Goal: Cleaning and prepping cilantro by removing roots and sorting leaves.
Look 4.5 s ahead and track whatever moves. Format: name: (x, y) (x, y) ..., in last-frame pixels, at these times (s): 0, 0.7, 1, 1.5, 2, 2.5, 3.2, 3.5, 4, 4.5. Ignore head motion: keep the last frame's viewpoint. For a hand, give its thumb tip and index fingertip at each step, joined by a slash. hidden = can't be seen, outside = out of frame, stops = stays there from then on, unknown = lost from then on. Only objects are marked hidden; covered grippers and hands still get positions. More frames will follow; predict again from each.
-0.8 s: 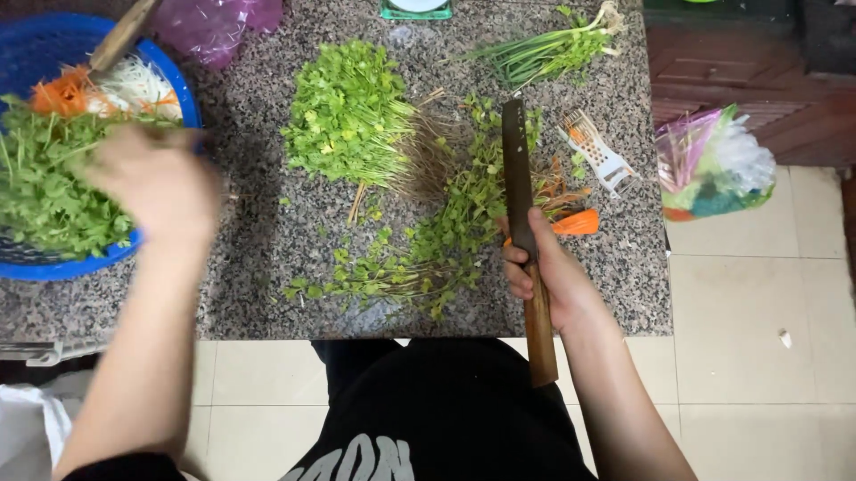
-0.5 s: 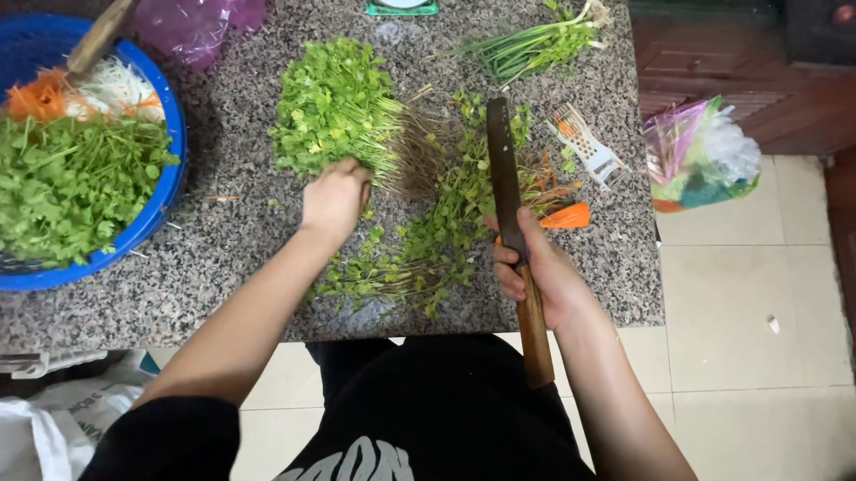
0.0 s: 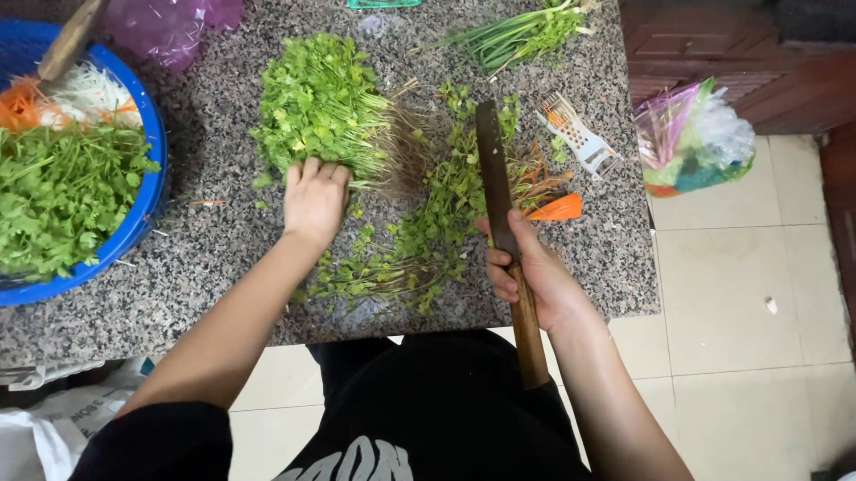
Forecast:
cleaver with wooden handle: (507, 243) (456, 223) (444, 227) (465, 221) (447, 225) (447, 225) (486, 228) (515, 246) (497, 239) (499, 249)
small bunch of cilantro sprigs: (316, 171) (366, 245) (385, 253) (381, 242) (389, 236) (388, 238) (380, 262) (33, 169) hidden hidden
left hand: (340, 186)/(342, 180) (391, 216)/(393, 212) (399, 221)/(405, 218) (340, 190)/(360, 201) (399, 240)/(395, 196) (400, 229)/(395, 233) (410, 262)/(421, 257) (93, 166)/(90, 172) (305, 194)/(316, 194) (321, 200)/(321, 189)
right hand: (516, 211)/(475, 227) (478, 227)/(431, 218) (456, 219)/(459, 271) (489, 200)/(476, 254) (467, 213)/(443, 241) (460, 220)/(461, 270) (495, 198)/(480, 234) (523, 208)/(491, 236) (507, 205)/(462, 223) (509, 210)/(463, 230)

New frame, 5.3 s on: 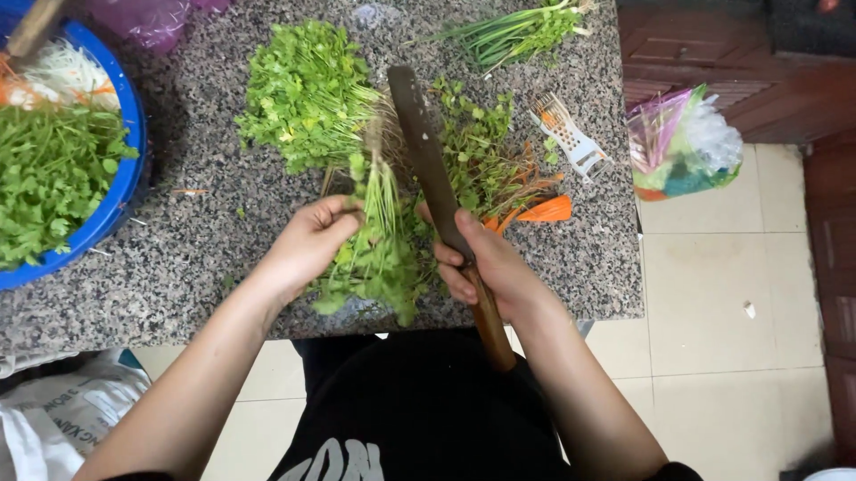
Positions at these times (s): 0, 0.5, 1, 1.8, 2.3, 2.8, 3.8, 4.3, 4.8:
cleaver with wooden handle: (447, 219) (436, 221) (438, 228) (443, 232) (430, 236) (499, 218) (442, 224) (433, 233) (516, 191)
small bunch of cilantro sprigs: (380, 234) (377, 252) (373, 251) (389, 234) (386, 229) (391, 214) (356, 243) (378, 238) (359, 229)
left hand: (359, 221)/(370, 214) (388, 231)/(389, 234) (386, 226)/(381, 226) (343, 202)/(350, 194) (400, 231)/(396, 202) (386, 201)/(380, 207) (361, 225)/(374, 208) (403, 243)/(394, 203) (279, 208)/(278, 169)
right hand: (460, 211)/(418, 211) (455, 212)/(455, 263) (455, 211)/(457, 267) (459, 213)/(407, 226) (448, 222)/(448, 274) (510, 197)/(504, 245) (454, 222)/(451, 246) (440, 234)/(415, 218) (527, 183)/(512, 227)

